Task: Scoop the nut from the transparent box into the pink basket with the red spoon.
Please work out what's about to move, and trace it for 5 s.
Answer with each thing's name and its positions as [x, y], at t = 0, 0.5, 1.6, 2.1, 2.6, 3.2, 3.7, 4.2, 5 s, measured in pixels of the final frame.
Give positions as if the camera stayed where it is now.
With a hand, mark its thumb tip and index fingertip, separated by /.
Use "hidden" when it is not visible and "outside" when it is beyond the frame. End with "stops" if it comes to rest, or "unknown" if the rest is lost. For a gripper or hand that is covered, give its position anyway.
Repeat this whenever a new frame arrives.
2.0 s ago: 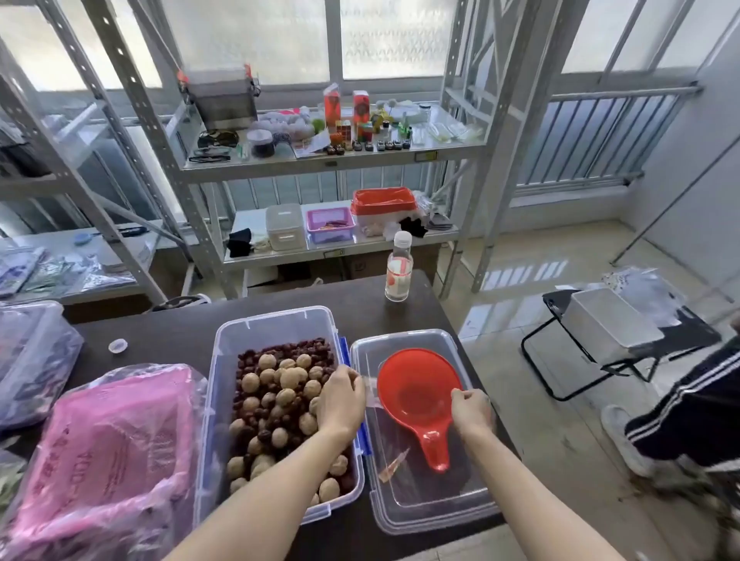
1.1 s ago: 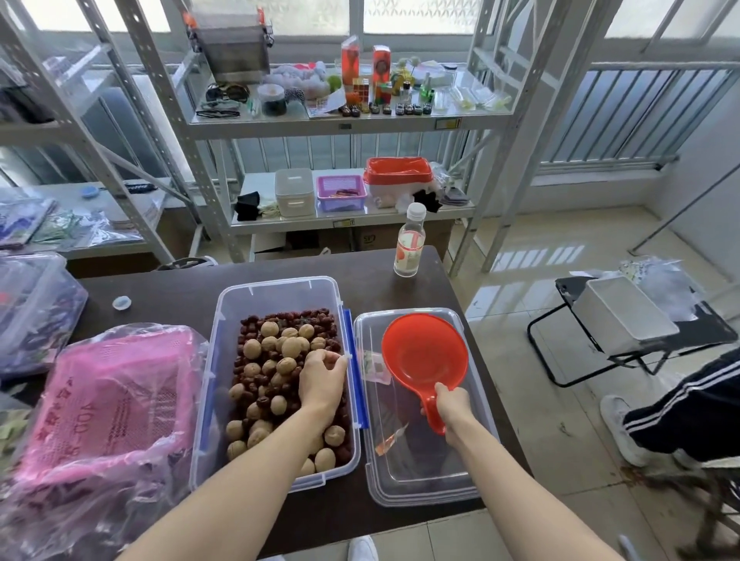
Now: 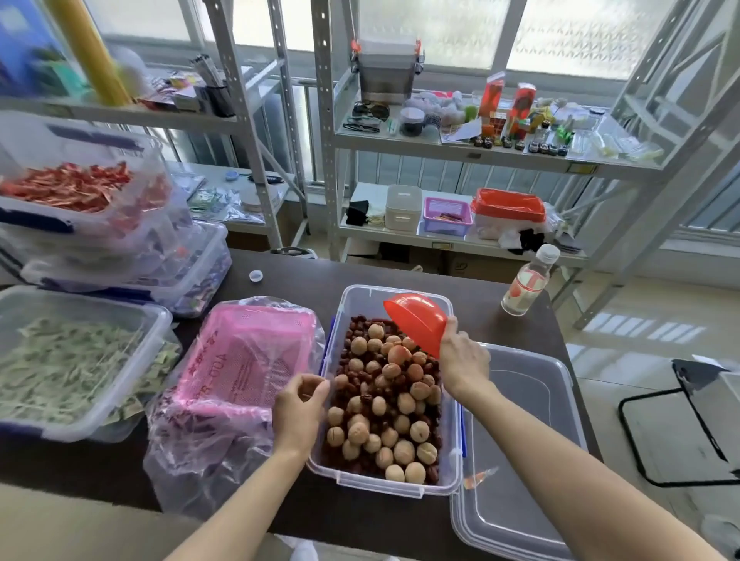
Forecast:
red plastic scoop: [419, 320] [404, 328] [392, 364] [370, 331] [290, 326] [265, 355] [249, 348] [267, 318] [414, 319]
left hand: [327, 384]/[327, 386] [325, 404]/[323, 399] [325, 401]/[322, 402] [322, 400]/[320, 398] [224, 415]/[219, 421] [236, 402]/[237, 414] [238, 393]/[237, 411] [228, 407]/[225, 420] [323, 390]/[319, 383]
right hand: [448, 348]/[454, 317] [434, 360]/[440, 320] [408, 406]/[401, 409] [389, 369]/[384, 372] [316, 359]/[307, 364] [296, 376]/[294, 373] [288, 357]/[280, 330] [303, 340]/[299, 300] [439, 356]/[447, 318]

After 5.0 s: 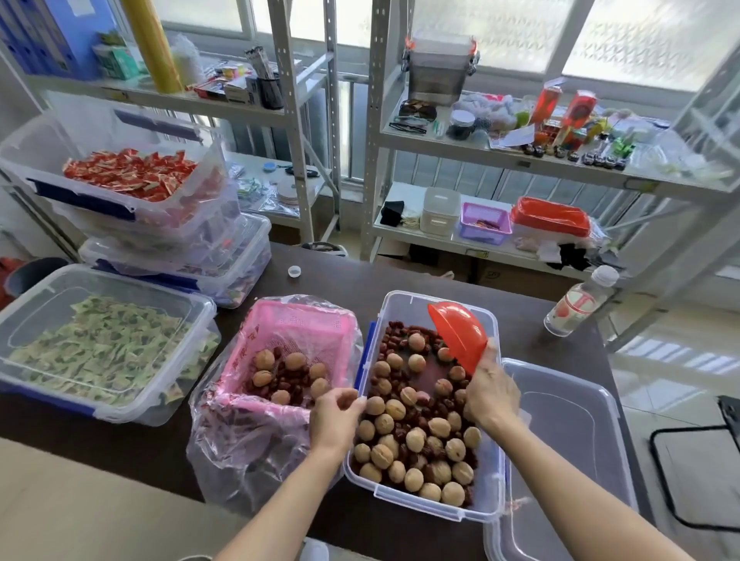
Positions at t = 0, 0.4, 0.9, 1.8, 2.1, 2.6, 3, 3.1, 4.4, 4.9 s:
red plastic scoop: [459, 333] [436, 333] [418, 360] [428, 380] [432, 359] [367, 321] [318, 331] [313, 337] [309, 317] [381, 290]
left hand: [363, 398]/[358, 390] [361, 398]/[359, 391] [362, 399]/[360, 394] [361, 400]/[361, 397] [360, 399]/[359, 395] [341, 386]/[339, 388] [257, 410]/[255, 417] [259, 409]/[259, 418] [275, 404]/[273, 413] [313, 393]/[309, 409]
right hand: [484, 374]/[495, 336] [458, 371]/[474, 332] [438, 411]/[456, 371] [438, 425]/[435, 423] [442, 405]/[440, 405] [385, 365]/[383, 366] [350, 369]/[338, 367] [348, 371]/[333, 371] [353, 343]/[347, 298] [407, 324]/[409, 294]

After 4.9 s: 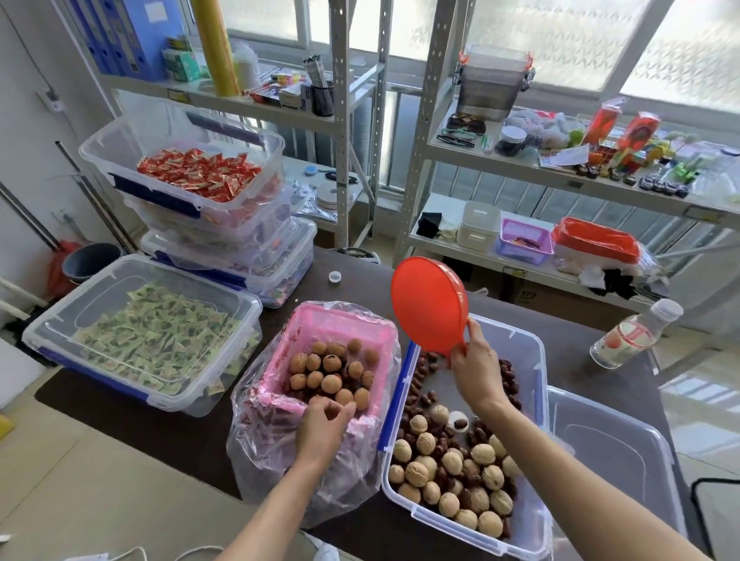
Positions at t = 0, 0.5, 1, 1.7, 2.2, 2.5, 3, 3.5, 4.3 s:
red plastic scoop: [430, 305] [488, 372] [476, 397] [448, 432] [458, 438] [467, 421] [485, 391] [459, 361] [360, 350]
left hand: [355, 403]/[350, 419] [405, 415]/[397, 408] [403, 418]/[400, 412] [402, 418]/[400, 415] [401, 418]/[398, 415] [402, 418]/[401, 416] [402, 417]/[401, 413] [402, 417]/[398, 415] [303, 415]/[304, 426]
right hand: [455, 342]/[458, 312] [528, 408]/[528, 359] [529, 427]/[517, 378] [483, 469]/[478, 469] [492, 487]/[488, 488] [497, 470]/[496, 476] [512, 439]/[515, 441] [486, 406]/[491, 408] [399, 381]/[387, 385]

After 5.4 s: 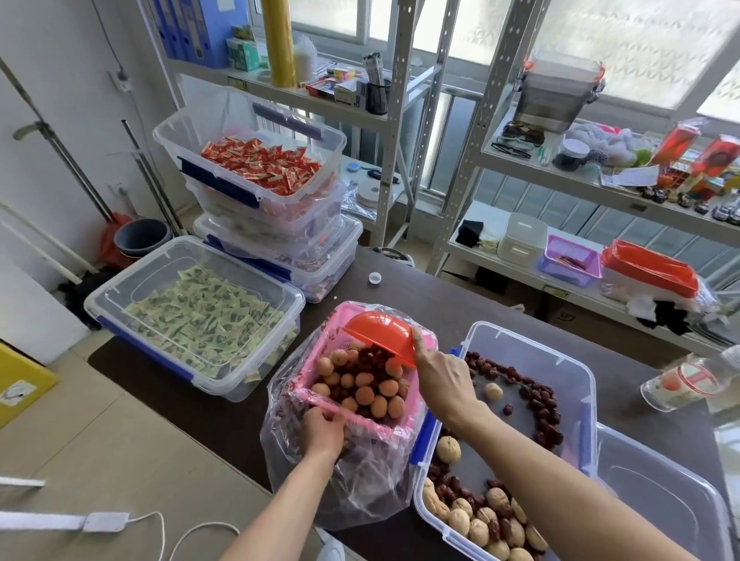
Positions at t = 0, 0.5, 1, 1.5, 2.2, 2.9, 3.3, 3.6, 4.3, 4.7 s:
red plastic scoop: [383, 337] [440, 322] [541, 371] [530, 427] [527, 496] [513, 490] [531, 461] [520, 427] [424, 365] [395, 365]
left hand: [345, 412]/[347, 422] [351, 417]/[349, 436] [436, 422]/[432, 420] [443, 428]/[439, 423] [444, 428]/[442, 428] [445, 430]/[447, 431] [445, 429]/[445, 432] [445, 429]/[444, 431] [346, 417]/[341, 423] [345, 407]/[343, 421]
right hand: [439, 361]/[422, 316] [485, 359]/[486, 313] [590, 415]/[588, 366] [588, 443]/[568, 395] [596, 515]/[582, 527] [567, 532]/[563, 535] [579, 511]/[587, 522] [564, 474]/[571, 482] [464, 402]/[456, 404] [434, 393]/[420, 392]

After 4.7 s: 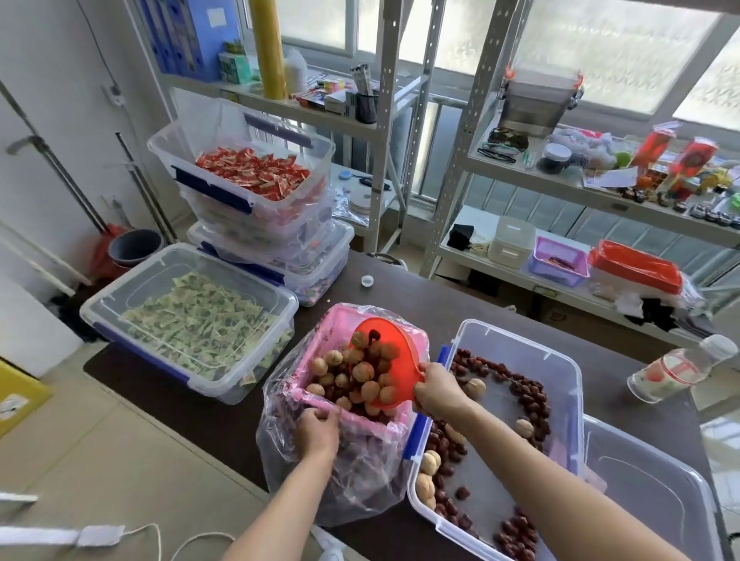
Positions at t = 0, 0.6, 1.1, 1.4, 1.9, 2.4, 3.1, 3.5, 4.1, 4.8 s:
red plastic scoop: [386, 362] [371, 351] [371, 334] [387, 328] [477, 326] [526, 382] [481, 417] [470, 460] [476, 481] [501, 434]
left hand: [339, 406]/[337, 419] [339, 412]/[335, 418] [339, 410]/[335, 415] [338, 409]/[335, 417] [377, 398]/[372, 413] [433, 430]/[425, 423] [430, 429]/[426, 425] [431, 430]/[432, 431] stops
right hand: [425, 388]/[411, 388] [409, 367]/[401, 351] [415, 361]/[409, 313] [430, 358]/[429, 311] [511, 367]/[515, 327] [559, 420]/[568, 384] [533, 463]/[526, 417] [520, 512]/[517, 463] [512, 536]/[510, 544] [528, 487]/[535, 496]

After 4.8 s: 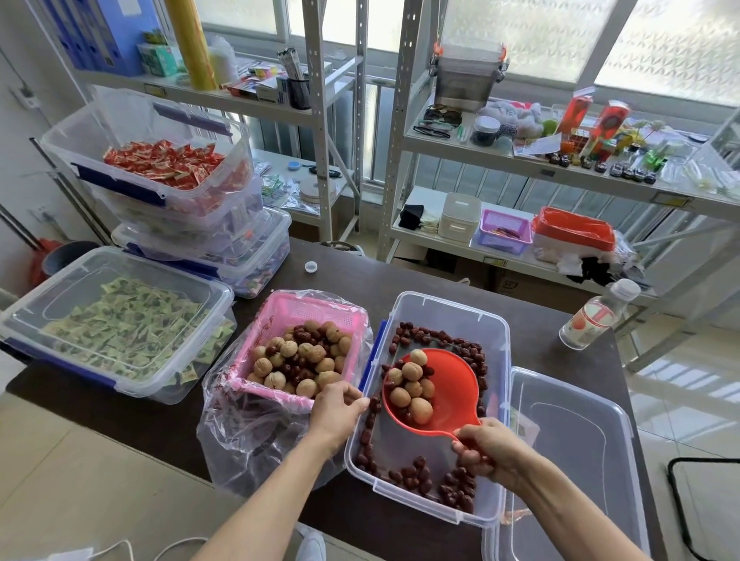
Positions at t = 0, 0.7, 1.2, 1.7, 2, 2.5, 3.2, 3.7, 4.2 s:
red plastic scoop: [431, 393] [370, 332] [324, 325] [312, 318] [305, 308] [323, 295] [420, 300] [450, 331] [451, 337]
left hand: [369, 399]/[367, 402] [312, 387]/[308, 393] [277, 395]/[279, 408] [289, 397]/[288, 410] [287, 395]/[286, 407] [281, 395]/[284, 406] [353, 376]/[352, 380] [376, 385]/[372, 386] [374, 383]/[370, 384]
right hand: [457, 438]/[460, 445] [404, 371]/[397, 370] [364, 347]/[353, 350] [348, 329]/[341, 306] [354, 322]/[340, 283] [373, 316]/[362, 273] [462, 331]/[459, 286] [500, 331]/[473, 302] [495, 333]/[462, 309]

